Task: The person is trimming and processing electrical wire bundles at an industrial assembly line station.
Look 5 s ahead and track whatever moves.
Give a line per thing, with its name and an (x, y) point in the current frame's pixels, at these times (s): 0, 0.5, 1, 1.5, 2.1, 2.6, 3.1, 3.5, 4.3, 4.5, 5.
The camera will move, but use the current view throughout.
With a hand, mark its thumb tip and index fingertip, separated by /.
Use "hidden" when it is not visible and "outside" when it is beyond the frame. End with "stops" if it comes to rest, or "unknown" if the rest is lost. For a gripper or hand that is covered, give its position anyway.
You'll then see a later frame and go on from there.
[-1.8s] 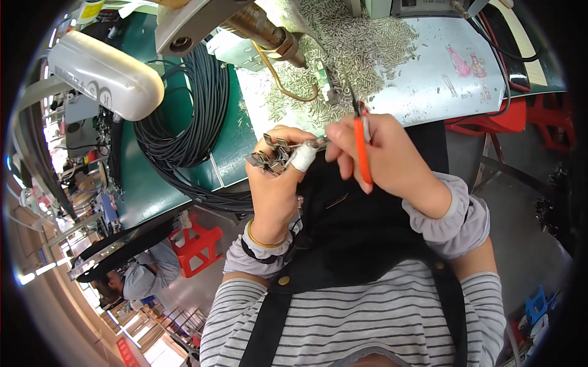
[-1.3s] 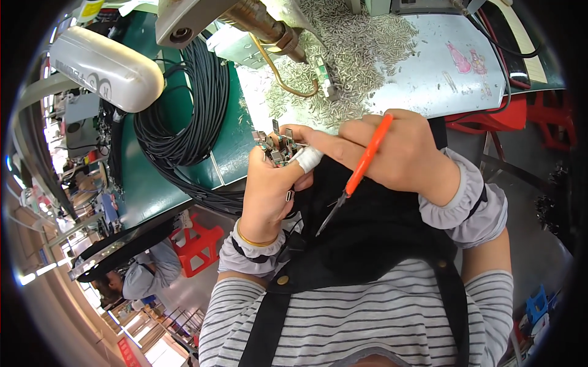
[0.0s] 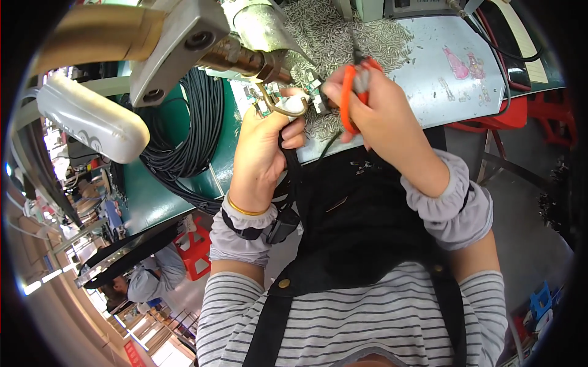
orange-handled scissors: (355, 83) (343, 79) (361, 99) (351, 158) (356, 149) (361, 186) (372, 161) (354, 173) (339, 80) (340, 79) (383, 118)
bundle of black cables with metal connectors: (266, 101) (272, 111) (266, 121) (293, 175) (287, 188) (280, 168) (278, 181) (271, 156) (273, 128) (269, 126) (263, 156)
left hand: (296, 102)/(296, 94) (287, 103)/(292, 101) (302, 125)/(302, 113) (322, 179)/(325, 168) (319, 172)/(312, 164) (317, 171)/(312, 162) (319, 171)/(310, 158) (307, 151)/(305, 141) (288, 100)/(290, 97) (289, 101)/(291, 98) (303, 143)/(303, 131)
right hand: (329, 91)/(340, 100) (318, 88)/(326, 92) (328, 105)/(335, 110) (342, 153)/(332, 145) (326, 170)/(338, 171) (341, 162)/(339, 158) (333, 166)/(341, 165) (334, 178)/(358, 181) (320, 87)/(323, 91) (320, 89)/(325, 91) (343, 116)/(349, 114)

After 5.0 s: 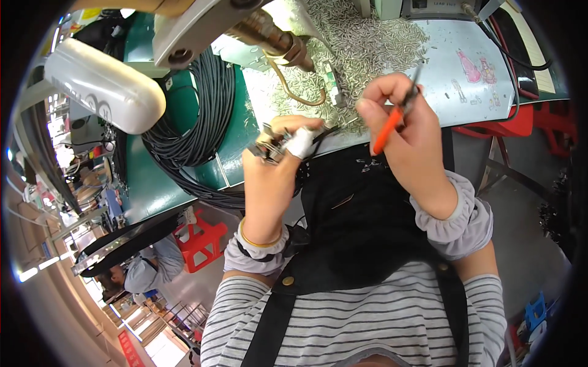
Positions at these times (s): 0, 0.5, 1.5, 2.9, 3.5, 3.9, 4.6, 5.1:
orange-handled scissors: (397, 114) (378, 149) (359, 179) (366, 168) (357, 76) (358, 75) (358, 165) (373, 145)
bundle of black cables with metal connectors: (273, 147) (287, 169) (296, 150) (288, 129) (278, 92) (276, 93) (294, 163) (294, 175)
left hand: (315, 135)/(315, 124) (326, 161)/(317, 149) (325, 158)/(321, 151) (324, 130)/(326, 123) (307, 90)/(309, 88) (307, 92)/(307, 87) (330, 167)/(317, 123) (327, 167)/(321, 149)
right hand: (357, 110)/(363, 109) (348, 141)/(358, 159) (339, 156)/(346, 154) (347, 163)/(363, 172) (337, 79)/(339, 83) (338, 80)/(340, 84) (352, 147)/(356, 146) (346, 142)/(349, 159)

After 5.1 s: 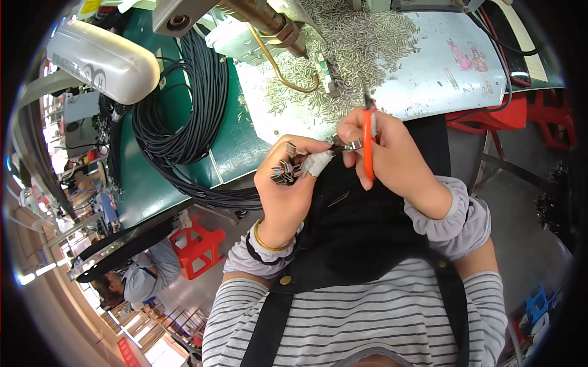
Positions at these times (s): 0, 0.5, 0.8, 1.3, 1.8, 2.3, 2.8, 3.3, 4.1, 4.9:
orange-handled scissors: (368, 133) (354, 147) (371, 168) (380, 148) (355, 184) (352, 154) (376, 77) (347, 67) (357, 126) (359, 159)
bundle of black cables with metal connectors: (288, 167) (281, 149) (282, 146) (283, 155) (261, 146) (275, 142) (273, 82) (281, 97) (304, 153) (285, 147)
left hand: (323, 157)/(316, 139) (318, 152)/(311, 142) (320, 151)/(317, 142) (324, 150)/(316, 137) (304, 135)/(299, 125) (320, 139)/(311, 127) (303, 84)/(304, 76) (296, 83)/(296, 82) (328, 146)/(330, 136) (326, 146)/(321, 133)
right hand: (341, 131)/(344, 149) (328, 146)/(330, 152) (354, 147)/(331, 129) (347, 137)/(341, 134) (352, 179)/(350, 163) (334, 162)/(361, 152) (349, 81)/(354, 95) (326, 73)/(330, 74) (332, 115)/(349, 121) (353, 135)/(346, 133)

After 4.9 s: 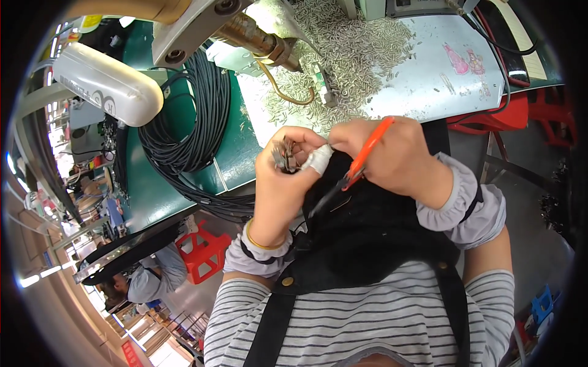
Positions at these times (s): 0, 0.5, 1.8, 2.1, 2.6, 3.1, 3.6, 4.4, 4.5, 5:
orange-handled scissors: (356, 167) (356, 168) (350, 81) (405, 111) (356, 149) (362, 143) (365, 183) (385, 164) (387, 165) (354, 170)
bundle of black cables with metal connectors: (286, 156) (280, 165) (271, 99) (260, 151) (300, 177) (282, 175) (285, 161) (286, 175) (281, 172) (279, 156)
left hand: (325, 155)/(319, 142) (320, 155)/(312, 142) (301, 98)/(302, 95) (293, 136)/(292, 117) (337, 179)/(312, 131) (318, 168)/(311, 160) (323, 169)/(318, 157) (328, 165)/(318, 152) (325, 167)/(315, 153) (319, 151)/(315, 139)
right hand: (351, 144)/(344, 142) (342, 170)/(369, 170) (329, 86)/(335, 89) (359, 104)/(360, 103) (331, 158)/(326, 149) (333, 153)/(337, 163) (352, 164)/(339, 155) (341, 153)/(346, 155) (341, 158)/(348, 158) (341, 175)/(358, 166)

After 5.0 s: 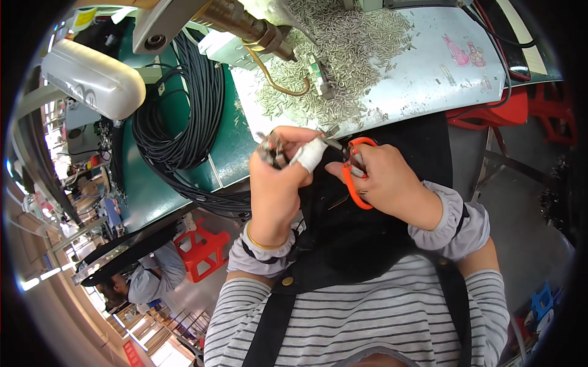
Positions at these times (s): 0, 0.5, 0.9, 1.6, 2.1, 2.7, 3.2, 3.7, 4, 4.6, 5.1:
orange-handled scissors: (352, 165) (345, 64) (344, 66) (484, 114) (382, 158) (358, 150) (361, 185) (374, 151) (358, 168) (347, 68) (342, 68)
bundle of black cables with metal connectors: (274, 151) (266, 86) (270, 98) (265, 153) (291, 168) (286, 172) (286, 157) (286, 161) (277, 163) (265, 89) (265, 93)
left hand: (315, 145)/(310, 133) (293, 82)/(294, 78) (290, 86)/(288, 82) (302, 137)/(310, 120) (328, 163)/(320, 144) (325, 171)/(321, 163) (324, 166)/(319, 153) (323, 160)/(316, 146) (319, 159)/(312, 146) (298, 84)/(297, 75) (292, 86)/(293, 81)
right hand: (338, 170)/(356, 161) (323, 71)/(331, 75) (321, 74)/(328, 79) (419, 84)/(420, 93) (344, 148)/(347, 148) (333, 157)/(344, 181) (351, 159)/(330, 151) (340, 146)/(342, 151) (340, 174)/(363, 170) (329, 70)/(337, 80) (322, 73)/(327, 79)

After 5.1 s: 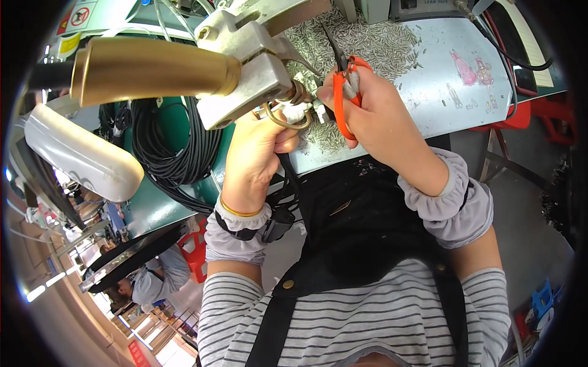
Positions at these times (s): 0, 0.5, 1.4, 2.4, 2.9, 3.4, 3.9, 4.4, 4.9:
orange-handled scissors: (345, 86) (371, 128) (367, 165) (378, 165) (355, 180) (348, 86) (346, 83) (390, 124) (368, 160)
bundle of black cables with metal connectors: (266, 114) (271, 148) (286, 185) (290, 182) (280, 184) (263, 110) (266, 112) (264, 155) (305, 217)
left hand: (294, 106)/(295, 100) (312, 144)/(311, 131) (319, 174)/(311, 163) (327, 171)/(318, 158) (321, 170)/(316, 158) (295, 102)/(295, 98) (293, 105)/(295, 102) (301, 144)/(309, 135) (317, 182)/(327, 177)
right hand: (324, 93)/(329, 98) (338, 125)/(345, 123) (333, 160)/(342, 193) (345, 163)/(345, 165) (340, 184)/(365, 186) (328, 91)/(335, 101) (321, 93)/(325, 98) (357, 124)/(361, 127) (336, 165)/(348, 180)

